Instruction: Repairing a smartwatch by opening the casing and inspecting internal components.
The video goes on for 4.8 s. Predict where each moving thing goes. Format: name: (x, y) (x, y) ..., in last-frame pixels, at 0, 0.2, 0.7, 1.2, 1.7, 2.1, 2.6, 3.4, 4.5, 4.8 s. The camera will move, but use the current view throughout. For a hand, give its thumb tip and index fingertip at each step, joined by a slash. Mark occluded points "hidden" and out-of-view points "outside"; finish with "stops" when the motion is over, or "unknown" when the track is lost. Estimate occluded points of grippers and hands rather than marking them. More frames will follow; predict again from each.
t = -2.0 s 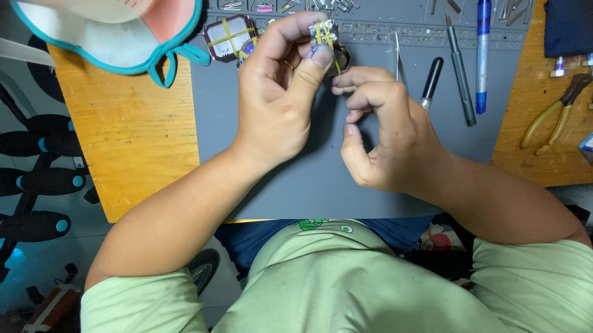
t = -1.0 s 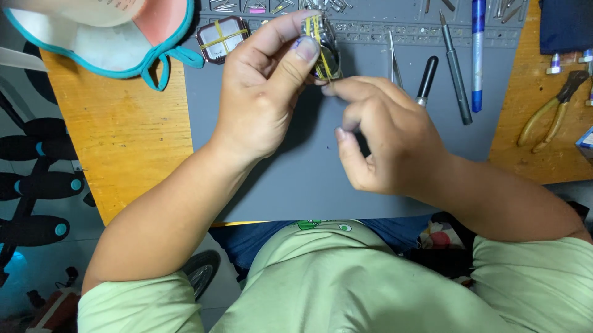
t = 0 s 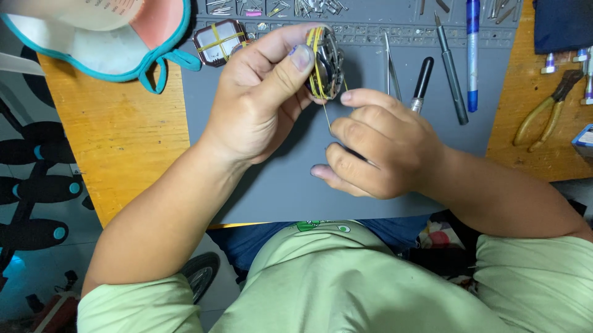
dark-dial steel watch wrapped in yellow bands: (324, 63) (330, 71) (322, 64) (324, 70) (318, 64) (334, 89) (327, 74) (335, 73) (352, 99) (351, 99)
left hand: (305, 58)/(329, 35) (307, 67)/(334, 41) (299, 62)/(322, 31) (303, 66)/(324, 37) (294, 59)/(317, 27) (317, 95)/(333, 54) (322, 92)/(320, 48) (330, 91)/(330, 55) (343, 130)/(354, 62) (345, 131)/(351, 74)
right hand: (315, 161)/(334, 147) (318, 168)/(334, 152) (328, 144)/(339, 136) (319, 151)/(310, 150) (346, 129)/(358, 114) (394, 93)/(388, 59) (474, 81)/outside (557, 66)/outside (364, 131)/(458, 5) (362, 135)/(423, 12)

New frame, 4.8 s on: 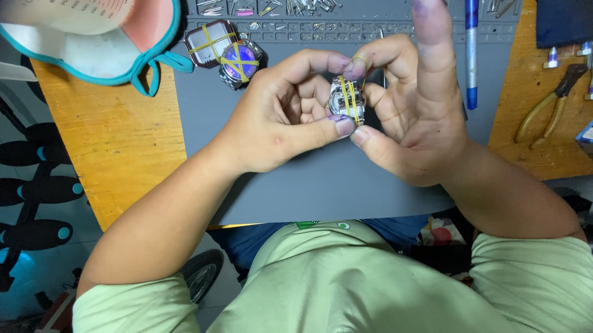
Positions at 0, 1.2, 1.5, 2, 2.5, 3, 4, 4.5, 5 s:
dark-dial steel watch wrapped in yellow bands: (347, 100) (344, 105) (343, 104) (342, 105) (346, 127) (344, 127) (346, 112) stops
left hand: (342, 133)/(348, 74) (349, 130)/(353, 85) (347, 125)/(350, 83) (341, 127)/(349, 76) (337, 148)/(357, 87) (338, 145)/(347, 105) (334, 129)/(341, 91) (333, 134)/(343, 99) (330, 130)/(338, 96)
right hand: (360, 136)/(420, 10) (353, 138)/(388, 94) (348, 132)/(380, 108) (344, 134)/(383, 110) (367, 155)/(393, 107) (363, 155)/(371, 135) (391, 140)/(488, 107) (407, 225)/(499, 197) (373, 240)/(400, 240)

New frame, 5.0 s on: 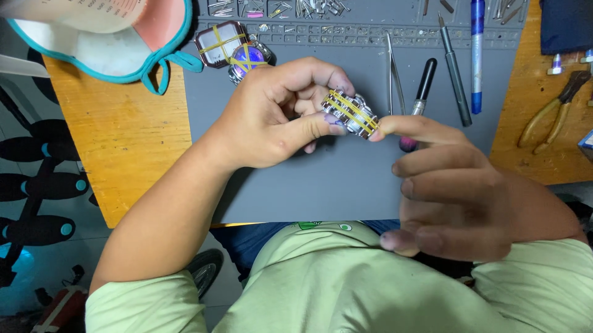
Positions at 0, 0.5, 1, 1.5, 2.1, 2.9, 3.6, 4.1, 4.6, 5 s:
dark-dial steel watch wrapped in yellow bands: (350, 114) (355, 105) (354, 94) (350, 91) (347, 88) (333, 63) outside outside stops
blue-dial steel watch wrapped in yellow bands: (249, 62) (249, 62) (249, 62) (249, 62) (249, 62) (249, 62) (249, 62) (283, 67) (319, 72) (340, 76)
left hand: (335, 129)/(344, 95) (341, 116)/(344, 88) (339, 109)/(336, 75) (334, 105)/(327, 74) (333, 104)/(332, 75) (336, 87)/(322, 60) (348, 105)/(329, 89) (284, 88)/(263, 52) (320, 92)/(313, 57) (335, 103)/(337, 60)
right hand: (378, 240)/(407, 241) (404, 146)/(446, 142) (390, 103)/(449, 84) (379, 119)/(446, 96) (374, 104)/(408, 73) (372, 78)/(361, 11) unknown

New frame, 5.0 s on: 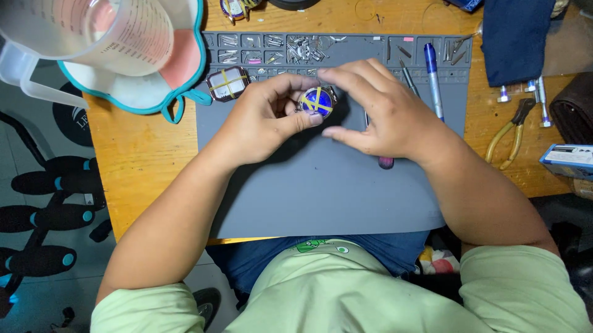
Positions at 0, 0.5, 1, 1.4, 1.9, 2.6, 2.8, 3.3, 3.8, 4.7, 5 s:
blue-dial steel watch wrapped in yellow bands: (317, 102) (331, 88) (330, 99) (323, 99) (320, 96) (322, 101) (321, 101) (318, 93) (326, 93) (318, 91) (303, 102)
left hand: (314, 122)/(314, 90) (317, 125)/(324, 71) (316, 113)/(319, 86) (313, 106)/(318, 80) (319, 121)/(323, 82) (318, 125)/(327, 84) (316, 124)/(324, 85) (316, 119)/(318, 73) (318, 121)/(315, 79) (239, 100)/(220, 72) (221, 93)/(210, 77)
right hand: (331, 130)/(323, 74) (343, 91)/(331, 75) (342, 93)/(327, 91) (339, 94)/(334, 80) (340, 97)/(340, 94) (339, 101)/(341, 99) (339, 100)/(342, 98) (335, 108)/(345, 65) (341, 105)/(345, 75) (320, 109)/(316, 73) (309, 115)/(302, 83)

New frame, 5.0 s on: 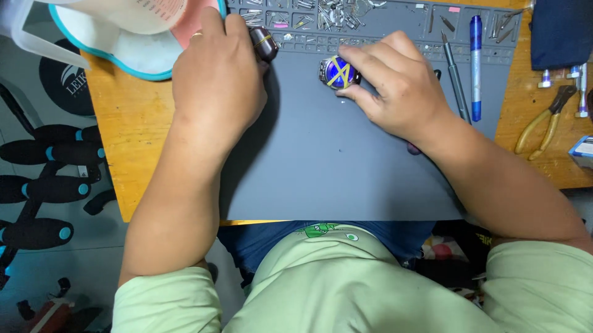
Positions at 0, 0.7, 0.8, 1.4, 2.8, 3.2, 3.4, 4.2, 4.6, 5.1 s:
blue-dial steel watch wrapped in yellow bands: (339, 72) (306, 73) (303, 73) (273, 74) stops
brown and copper square smartwatch: (262, 43) (343, 38) (355, 56) (372, 84) (376, 95) (376, 99) (378, 99) (380, 81) (379, 92) (369, 83)
yellow rubber band: hidden (349, 28) (358, 47) (382, 82) (389, 91) (387, 101) (393, 99) (408, 93) (425, 83) hidden
left hand: (245, 58)/(234, 38) (317, 43)/(373, 5) (327, 60)/(379, 21) (373, 112)/(374, 47) (369, 117)/(388, 67) (368, 124)/(384, 74) (377, 122)/(379, 80) (371, 92)/(362, 86) (370, 86)/(369, 86) (362, 75)/(374, 71)
right hand: (343, 87)/(340, 50) (361, 94)/(363, 68) (384, 92)/(382, 58) (390, 94)/(397, 61) (385, 108)/(390, 98) (386, 110)/(393, 105) (393, 106)/(401, 101) (416, 94)/(442, 87) (434, 75)/(461, 73) (463, 14)/(494, 0)

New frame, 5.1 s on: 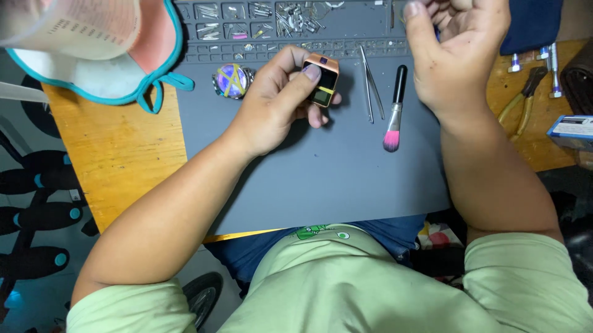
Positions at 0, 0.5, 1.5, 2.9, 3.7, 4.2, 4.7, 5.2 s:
brown and copper square smartwatch: (321, 80) (327, 95) (316, 70) (351, 55) (353, 55) (358, 58) (360, 57) (364, 58)
left hand: (313, 73)/(327, 68) (320, 98)/(328, 90) (319, 70)/(318, 63) (347, 75)/(345, 25) (355, 90)/(340, 50) (363, 91)/(346, 56) (365, 90)/(349, 55) (366, 90)/(355, 53)

